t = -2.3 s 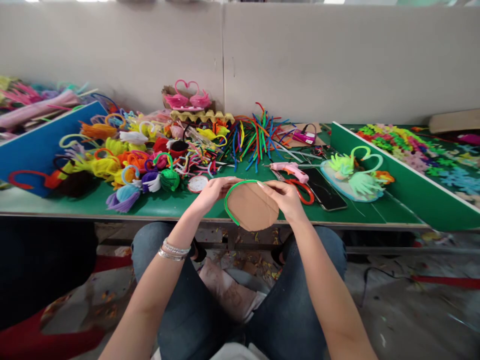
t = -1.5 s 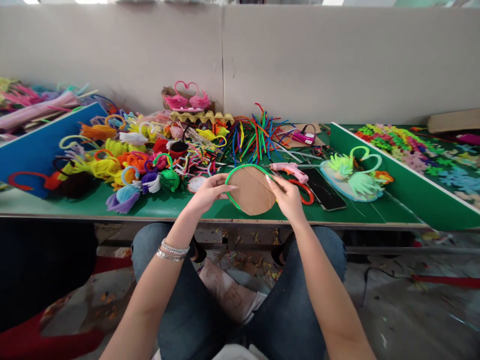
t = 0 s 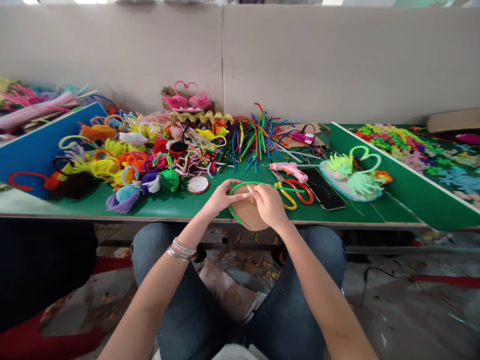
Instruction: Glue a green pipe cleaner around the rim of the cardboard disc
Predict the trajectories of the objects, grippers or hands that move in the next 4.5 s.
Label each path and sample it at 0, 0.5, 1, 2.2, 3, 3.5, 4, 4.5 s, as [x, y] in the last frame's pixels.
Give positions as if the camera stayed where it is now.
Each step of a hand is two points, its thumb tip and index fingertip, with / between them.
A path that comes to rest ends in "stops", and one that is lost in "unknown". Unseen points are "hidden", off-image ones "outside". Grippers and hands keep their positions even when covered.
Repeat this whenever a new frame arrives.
round cardboard disc: [251, 208] [253, 210] [251, 208] [249, 208] [246, 187] [247, 190] [244, 187] [242, 185]
green pipe cleaner: [237, 186] [238, 189] [238, 187] [236, 186] [233, 168] [233, 172] [229, 169] [228, 165]
pink hot glue gun: [291, 171] [291, 171] [291, 171] [291, 171] [291, 171] [286, 169] [299, 155] [297, 150]
left hand: [250, 194]/[242, 184] [251, 194]/[246, 185] [249, 193]/[242, 183] [248, 194]/[240, 180] [232, 179]/[228, 175] [233, 179]/[230, 176] [229, 178]/[227, 174] [227, 176]/[224, 173]
right hand: [251, 189]/[253, 201] [254, 184]/[256, 200] [253, 186]/[257, 195] [261, 184]/[264, 198] [298, 165]/[295, 173] [285, 174]/[296, 174] [293, 164]/[308, 164] [291, 162]/[307, 155]

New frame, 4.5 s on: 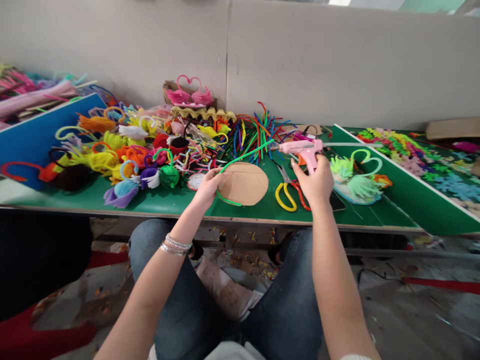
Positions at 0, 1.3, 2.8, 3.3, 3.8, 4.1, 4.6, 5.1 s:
round cardboard disc: [243, 184] [249, 192] [246, 189] [245, 188] [244, 186] [243, 185] [243, 185] [240, 181]
green pipe cleaner: [230, 163] [236, 171] [235, 168] [235, 167] [234, 165] [233, 164] [233, 163] [228, 160]
pink hot glue gun: [302, 150] [270, 160] [275, 157] [277, 156] [282, 156] stops
left hand: [229, 174]/[226, 171] [240, 180]/[234, 177] [237, 178]/[231, 175] [235, 177]/[229, 174] [234, 175]/[227, 173] [233, 175]/[227, 172] [232, 175]/[226, 172] [229, 173]/[221, 170]
right hand: [294, 162]/[310, 156] [268, 174]/[277, 164] [278, 171]/[282, 162] [280, 170]/[284, 162] [285, 169]/[289, 160] [287, 168]/[291, 160] stops

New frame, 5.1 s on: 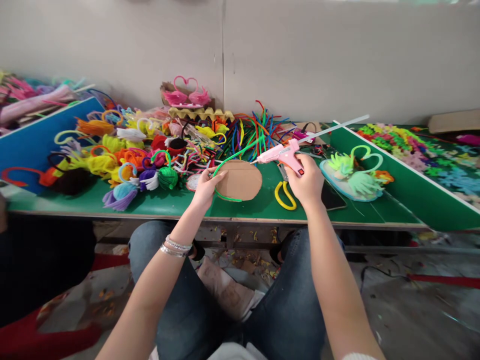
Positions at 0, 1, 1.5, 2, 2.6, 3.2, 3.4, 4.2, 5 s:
round cardboard disc: [238, 181] [238, 180] [236, 179] [232, 174] [236, 184] [244, 192] stops
green pipe cleaner: [226, 160] [227, 159] [225, 158] [220, 153] [226, 164] [235, 173] stops
pink hot glue gun: [283, 154] [281, 153] [282, 152] [292, 152] [278, 169] [273, 166] stops
left hand: [226, 173]/[219, 170] [227, 174]/[218, 169] [225, 172]/[216, 168] [220, 169]/[211, 165] [228, 174]/[220, 171] [237, 180]/[229, 177] [237, 181]/[227, 177] [236, 184]/[228, 176] [232, 181]/[222, 175]
right hand: [287, 167]/[291, 158] [281, 168]/[288, 158] [284, 167]/[290, 157] [286, 166]/[298, 160] [286, 162]/[291, 150] [261, 178]/[265, 175] [260, 180]/[265, 179] [260, 181]/[267, 185] [263, 179]/[267, 184]

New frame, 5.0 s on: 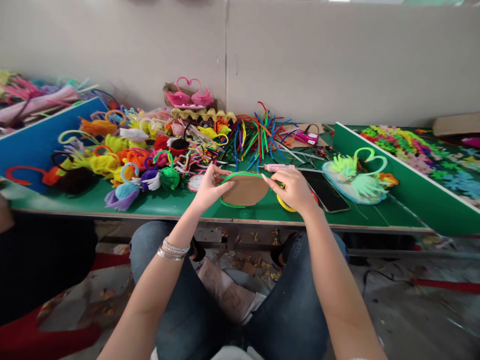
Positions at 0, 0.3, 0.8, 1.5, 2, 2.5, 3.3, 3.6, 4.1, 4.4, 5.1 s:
round cardboard disc: [245, 190] [245, 190] [244, 190] [243, 190] [242, 190] [243, 189] [245, 190] [245, 193] [245, 193] [244, 195] [240, 199]
left hand: [235, 182]/[224, 176] [235, 182]/[223, 176] [235, 182]/[224, 176] [233, 181]/[222, 176] [232, 180]/[220, 175] [229, 178]/[219, 175] [232, 177]/[234, 173] [231, 180]/[233, 176] [231, 180]/[232, 177] [233, 184]/[233, 178] [237, 185]/[235, 180]
right hand: [266, 180]/[270, 185] [266, 180]/[270, 185] [264, 182]/[270, 188] [265, 181]/[268, 186] [264, 181]/[268, 189] [263, 182]/[265, 185] [265, 182]/[268, 189] [265, 183]/[272, 192] [264, 183]/[273, 193] [263, 183]/[273, 194] [259, 187]/[260, 193]

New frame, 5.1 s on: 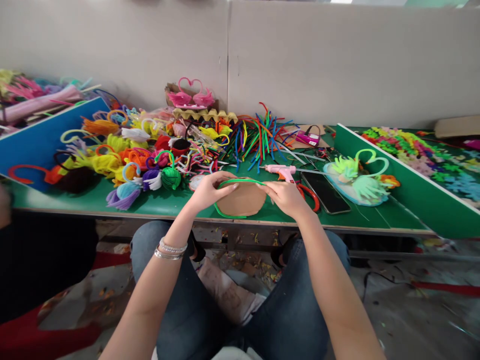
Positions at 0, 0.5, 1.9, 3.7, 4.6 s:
green pipe cleaner: [231, 181] [229, 181] [211, 210] [219, 192] [220, 191]
left hand: [238, 186]/[236, 180] [238, 185]/[235, 180] [236, 186]/[236, 186] [228, 177]/[232, 177] [229, 174]/[233, 175]
right hand: [260, 188]/[261, 194] [260, 187]/[265, 197] [255, 191]/[252, 191] [320, 196]/[334, 187] [253, 173]/[251, 172]

